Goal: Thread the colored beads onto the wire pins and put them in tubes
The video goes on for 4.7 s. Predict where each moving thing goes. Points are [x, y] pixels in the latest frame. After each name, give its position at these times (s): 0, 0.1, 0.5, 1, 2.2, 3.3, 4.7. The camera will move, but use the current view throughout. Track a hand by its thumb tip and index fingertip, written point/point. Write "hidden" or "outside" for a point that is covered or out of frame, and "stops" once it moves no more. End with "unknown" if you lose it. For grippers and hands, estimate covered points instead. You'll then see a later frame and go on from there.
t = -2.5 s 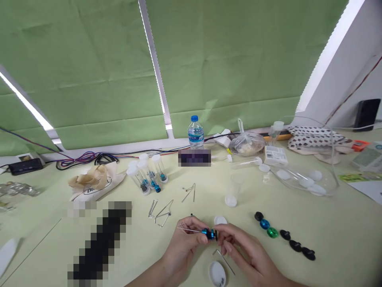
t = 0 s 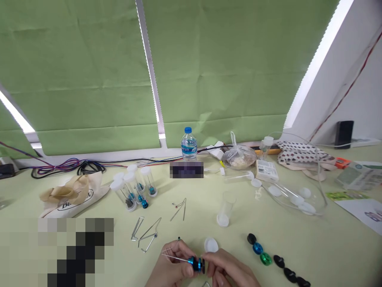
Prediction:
blue bead on wire pin: [196, 263] [196, 264] [197, 266] [197, 262] [197, 264] [209, 284] outside
left hand: [194, 271]/[191, 262] [194, 271]/[191, 262] [194, 271]/[191, 263] [196, 270]/[193, 260] [198, 270]/[193, 259] outside/[204, 284] [221, 285]/[234, 280]

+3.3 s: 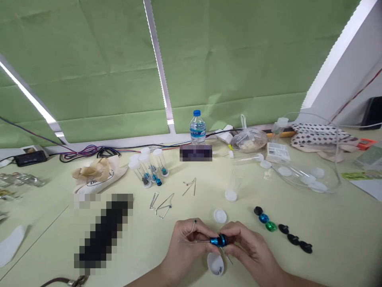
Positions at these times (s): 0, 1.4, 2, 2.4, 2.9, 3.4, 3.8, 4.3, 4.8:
blue bead on wire pin: [219, 241] [224, 237] [251, 163] [229, 170] [219, 179] [208, 188] [199, 200] [197, 188] [198, 198]
clear plastic tube: [232, 187] [232, 187] [234, 188] [212, 175] [211, 174] [210, 185] [214, 191] [200, 180] [208, 188]
white tube cap: [220, 216] [220, 216] [220, 216] [220, 216] [220, 216] [220, 216] [220, 216] [220, 216] [231, 175]
left hand: [221, 252]/[215, 240] [232, 235]/[243, 235] [246, 192]/[238, 174] [227, 179]/[228, 164] [223, 180]/[229, 169] [224, 179]/[222, 171] [233, 196]/[230, 183] [218, 169]/[210, 160] [227, 186]/[222, 174]
right hand: [225, 244]/[221, 241] [246, 215]/[241, 222] [278, 145]/[271, 146] [258, 157]/[250, 159] [248, 172]/[236, 180] [248, 170]/[224, 169] [254, 186]/[220, 191] [227, 226]/[218, 216] [231, 179]/[224, 166]

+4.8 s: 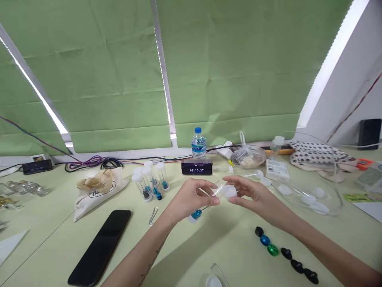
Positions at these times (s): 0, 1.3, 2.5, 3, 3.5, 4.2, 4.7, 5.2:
blue bead on wire pin: [196, 214] hidden [142, 207] [144, 206] stops
clear plastic tube: [207, 204] [215, 199] [135, 199] [137, 199] stops
white tube cap: [229, 191] [226, 195] [129, 188] [132, 187] stops
blue bead on wire pin: [158, 195] [158, 195] [158, 195] [158, 195] [158, 195] [158, 195] [163, 199] [187, 196]
clear plastic tube: [302, 195] [302, 195] [302, 195] [302, 195] [302, 195] [302, 195] [288, 192] [229, 211]
left hand: [224, 203]/[220, 191] [222, 204]/[222, 198] [140, 194]/[133, 192] [143, 194]/[133, 193] [145, 197]/[131, 187] [157, 189]/[158, 187] [156, 188]/[159, 189] [177, 181]/[180, 187]
right hand: [228, 195]/[223, 183] [228, 199]/[218, 185] [230, 194]/[221, 181] [232, 196]/[222, 184] [244, 183]/[236, 177] [275, 173]/[273, 168] [264, 174]/[263, 169] [227, 212]/[226, 202]

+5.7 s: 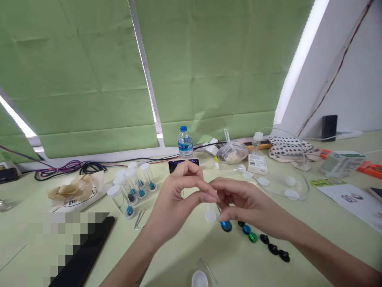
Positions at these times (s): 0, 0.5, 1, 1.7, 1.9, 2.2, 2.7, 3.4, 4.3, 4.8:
blue bead on wire pin: [226, 225] [224, 191] [212, 192] [196, 217] [199, 220] [200, 216] stops
clear plastic tube: [211, 209] [211, 206] [201, 199] [200, 209] [199, 214] [199, 207] stops
white tube cap: [248, 175] [248, 175] [248, 175] [248, 175] [248, 175] [247, 174] [247, 173] [234, 187] hidden hidden
bent wire pin with dark tip: [175, 202] [175, 202] [175, 202] [175, 202] [175, 202] [175, 202] [175, 202] [179, 206] [171, 186] [176, 207]
left hand: [214, 192]/[218, 198] [218, 206]/[209, 184] [216, 200]/[213, 186] [219, 205]/[217, 194] [217, 205]/[215, 197] [209, 208]/[202, 197] [174, 210]/[176, 208] [166, 209]/[171, 212] [167, 202]/[168, 208] [162, 218]/[168, 221]
right hand: [217, 214]/[212, 205] [228, 172]/[220, 174] [221, 175]/[215, 182] [218, 185]/[209, 207] [225, 182]/[208, 200] [233, 166]/[226, 174] [246, 172]/[245, 167] [236, 190]/[233, 186] [222, 187]/[218, 189] [222, 195]/[219, 196]

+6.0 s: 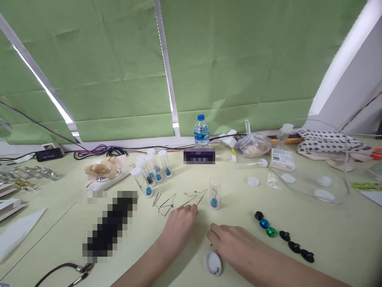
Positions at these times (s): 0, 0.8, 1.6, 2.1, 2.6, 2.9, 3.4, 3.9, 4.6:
blue bead on wire pin: [214, 203] [214, 203] [214, 203] [214, 203] [214, 203] [214, 203] [214, 203] [214, 203] [211, 214]
clear plastic tube: [214, 194] [214, 194] [214, 194] [214, 194] [214, 194] [214, 194] [214, 194] [214, 194] [216, 204]
silver hex key: [213, 243] [241, 244] [246, 246] [246, 247] [245, 246] [245, 245] [244, 245] [232, 200] [226, 198]
silver hex key: [157, 199] hidden [170, 194] [170, 190] [171, 193] [168, 198] stops
left hand: [189, 214]/[192, 220] [154, 198]/[155, 201] [158, 198]/[164, 197] [159, 193]/[164, 197] [159, 198]/[166, 198] [157, 197]/[162, 198] [165, 195]/[163, 201] [193, 196]/[192, 191] [217, 217]/[218, 202]
right hand: [234, 255]/[219, 252] [246, 234]/[233, 235] [251, 231]/[233, 236] [248, 231]/[233, 235] [249, 232]/[234, 238] [247, 230]/[233, 236] [244, 227]/[236, 236] [240, 187]/[239, 191] [238, 192]/[233, 197]

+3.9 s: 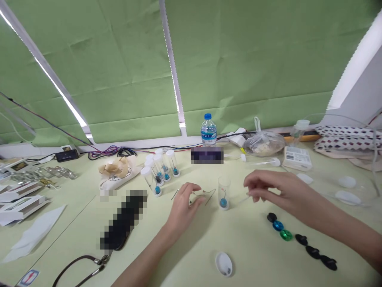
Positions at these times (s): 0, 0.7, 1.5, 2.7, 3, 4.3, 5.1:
blue bead on wire pin: [223, 203] [221, 215] [217, 215] [214, 212] [214, 212] [216, 212] hidden
clear plastic tube: [224, 194] [226, 204] [218, 202] [226, 205] [225, 206] [228, 206] [171, 172]
white tube cap: [265, 182] [265, 182] [265, 182] [242, 196] [241, 197] [244, 199] [172, 161]
silver hex key: [244, 200] [237, 198] [222, 198] [228, 203] [228, 204] hidden hidden
left hand: [202, 196]/[201, 190] [227, 218]/[228, 203] [222, 212]/[218, 198] [226, 218]/[224, 202] [225, 218]/[223, 202] [226, 217]/[225, 199] [175, 179]/[166, 167]
right hand: [251, 188]/[250, 192] [250, 192]/[244, 198] [296, 172]/[294, 171] [245, 202]/[234, 192] [242, 202]/[231, 194] [247, 206]/[231, 186] [282, 189]/[262, 174]

